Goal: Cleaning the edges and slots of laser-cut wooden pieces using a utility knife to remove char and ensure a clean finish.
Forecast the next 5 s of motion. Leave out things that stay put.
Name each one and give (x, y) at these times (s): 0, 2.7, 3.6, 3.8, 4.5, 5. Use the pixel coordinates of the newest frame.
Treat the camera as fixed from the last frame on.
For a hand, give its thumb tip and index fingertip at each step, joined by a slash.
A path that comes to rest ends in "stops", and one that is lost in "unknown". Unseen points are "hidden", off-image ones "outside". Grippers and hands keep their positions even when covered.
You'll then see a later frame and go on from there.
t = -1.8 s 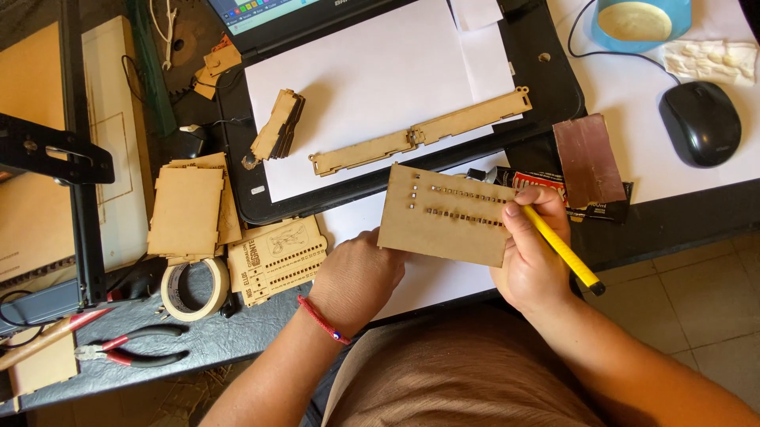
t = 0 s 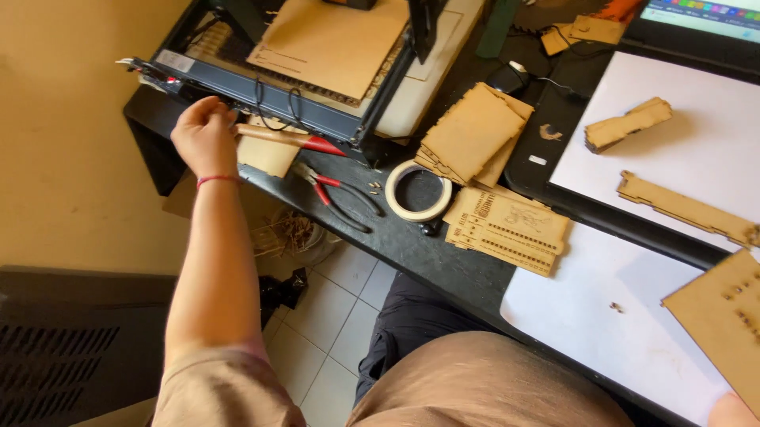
engraved wooden score panel with rows of holes: (727, 323) (692, 327) (648, 357) (658, 353) (673, 364) (685, 384)
left hand: (222, 112)/(222, 100) (301, 211)/(317, 205) (619, 321)/(602, 295) (639, 347)/(627, 268) (642, 375)/(621, 243) (623, 371)/(638, 275)
right hand: outside outside (683, 419)/outside (680, 426)/outside outside outside

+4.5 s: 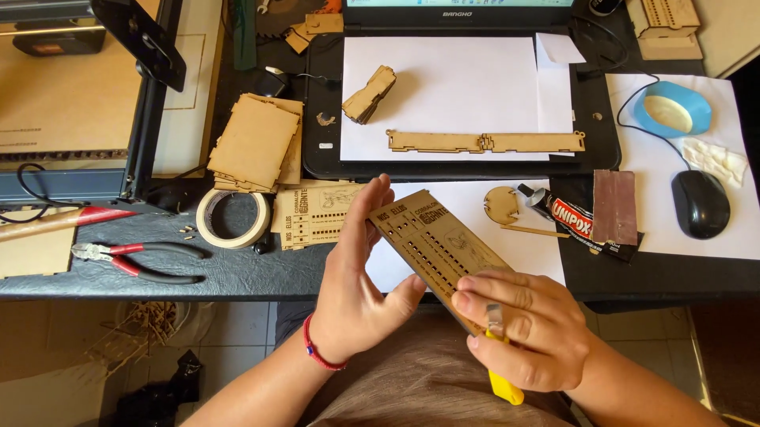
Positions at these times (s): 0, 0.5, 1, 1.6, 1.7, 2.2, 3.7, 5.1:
yellow utility knife: (500, 365) (499, 355) (504, 365) (602, 276) (594, 279) (560, 296) (559, 320) (555, 298)
engraved wooden score panel with rows of holes: (442, 257) (455, 265) (461, 269) (481, 234) (472, 237) (429, 242) (407, 255) (303, 213)
left hand: (420, 277)/(378, 185) (415, 282)/(402, 205) (427, 297)/(411, 208) (427, 279)/(406, 213) (425, 279)/(410, 220) (399, 261)/(366, 203) (345, 242)/(347, 238) (279, 173)/(233, 130)
right hand: (478, 350)/(474, 344) (481, 367)/(484, 366) (486, 376)/(490, 372) (544, 233)/(568, 231) (533, 238)/(557, 235) (497, 256)/(516, 253) (489, 277)/(513, 274) (498, 277)/(509, 275)

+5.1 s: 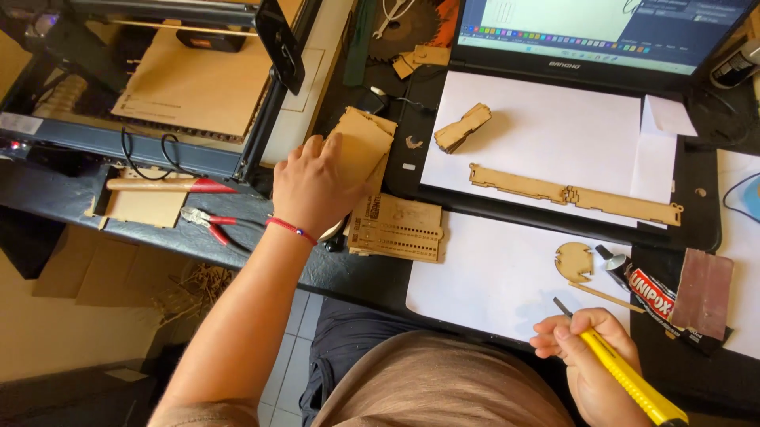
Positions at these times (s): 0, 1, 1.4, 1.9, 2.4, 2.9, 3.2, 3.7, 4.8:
yellow utility knife: (620, 370) (583, 352) (579, 392) (560, 426) outside outside outside outside (571, 392)
plain wooden panel with tabbed edges: (354, 147) (377, 202) (456, 310) (447, 364) (448, 385) (437, 380) (438, 383) (439, 379) (445, 368)
left hand: (368, 183)/(337, 137) (346, 183)/(324, 122) (451, 284)/(460, 224) (447, 284)/(442, 308) (445, 308)/(447, 326) (443, 312)/(442, 329) (446, 314)/(444, 331) (448, 312)/(448, 329) (450, 300)/(448, 321)
right hand: (558, 331)/(571, 332) (544, 320)/(536, 327) (509, 358)/(513, 337) (527, 412)/(517, 381) (568, 413)/(541, 372) outside/(562, 402) (588, 418)/(572, 380) outside/(611, 405) (621, 399)/(611, 353)

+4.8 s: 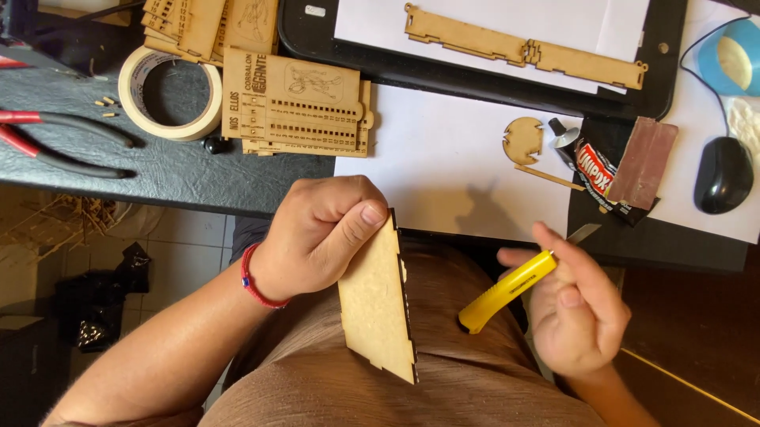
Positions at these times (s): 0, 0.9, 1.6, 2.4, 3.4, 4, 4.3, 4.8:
yellow utility knife: (513, 287) (439, 273) (433, 286) (429, 300) (428, 300) (436, 289) (436, 311) (430, 330)
plain wooden panel with tabbed edges: (376, 294) (368, 325) (368, 329) (371, 337) (373, 331) (374, 325) (372, 320) (374, 318)
left hand: (379, 210)/(377, 234) (370, 239)/(373, 257) (373, 245)/(377, 257) (376, 255)/(380, 264) (376, 251)/(380, 264) (378, 247)/(381, 260) (382, 244)/(384, 258) (373, 238)/(377, 255)
right hand: (564, 290)/(558, 242) (445, 276)/(424, 244) (441, 283)/(419, 257) (434, 295)/(413, 274) (434, 289)/(412, 275) (445, 283)/(424, 262) (444, 295)/(423, 282) (443, 314)/(419, 307)

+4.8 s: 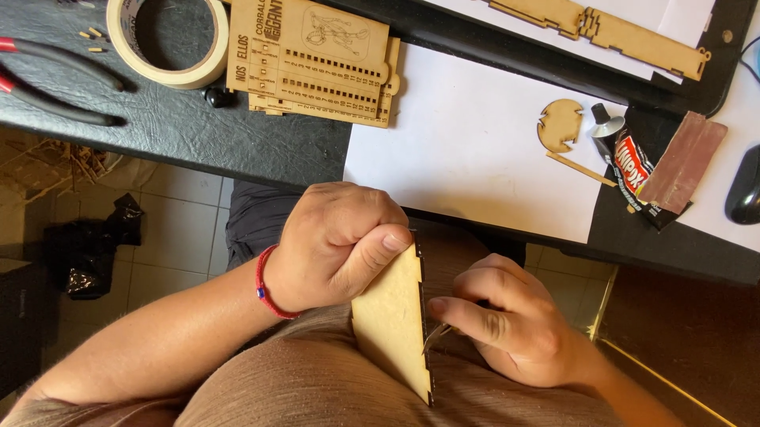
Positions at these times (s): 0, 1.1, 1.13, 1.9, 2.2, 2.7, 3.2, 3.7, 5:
yellow utility knife: (444, 329) (475, 353) (478, 354) (509, 287) (491, 306) (496, 317) (498, 312) (500, 317) (530, 321)
plain wooden panel with tabbed edges: (391, 316) (391, 287) (392, 290) (400, 241) (418, 252) (424, 256) (425, 255) (427, 259) (419, 251)
left hand: (398, 227)/(396, 244) (420, 210)/(359, 235) (420, 209)/(360, 234) (385, 127)/(336, 180) (399, 137)/(357, 190) (397, 145)/(368, 195) (396, 144)/(373, 190) (375, 159)/(374, 190) (361, 147)/(359, 186)
right hand: (459, 311)/(435, 303) (437, 316)/(465, 319) (436, 322)/(467, 323) (501, 311)/(476, 282) (475, 361)/(472, 308) (493, 364)/(460, 300) (489, 370)/(489, 324) (497, 362)/(473, 322) (470, 339)/(498, 306)

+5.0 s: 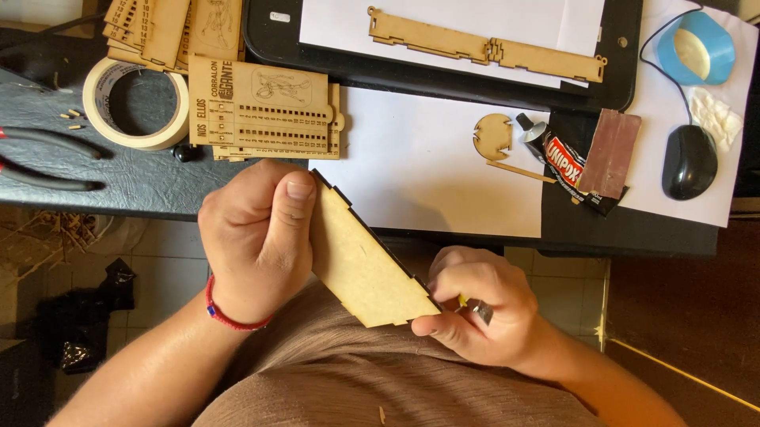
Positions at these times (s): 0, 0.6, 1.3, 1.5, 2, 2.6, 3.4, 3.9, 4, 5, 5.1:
yellow utility knife: (468, 305) (469, 301) (465, 296) (459, 287) (497, 310) (495, 275) (455, 323) (458, 321) (459, 321) (457, 335) (459, 334)
plain wooden panel with tabbed edges: (362, 257) (365, 267) (366, 260) (365, 301) (390, 344) (397, 335) (413, 343) (417, 342) (416, 342) (429, 353) (430, 352)
left hand: (297, 177)/(306, 210) (309, 185)/(321, 214) (310, 189)/(324, 210) (323, 214)/(345, 225) (402, 332)/(404, 226) (389, 317)/(388, 306) (413, 347)/(425, 325) (418, 347)/(425, 329) (418, 350)/(428, 329) (420, 365)/(402, 334) (422, 365)/(399, 335)
right hand: (418, 328)/(441, 297) (430, 334)/(445, 306) (434, 328)/(450, 301) (478, 342)/(448, 293) (459, 328)/(455, 298) (487, 316)/(463, 286) (488, 421)/(434, 314) outside/(437, 309) outside/(441, 313) outside/(437, 349) outside/(441, 351)

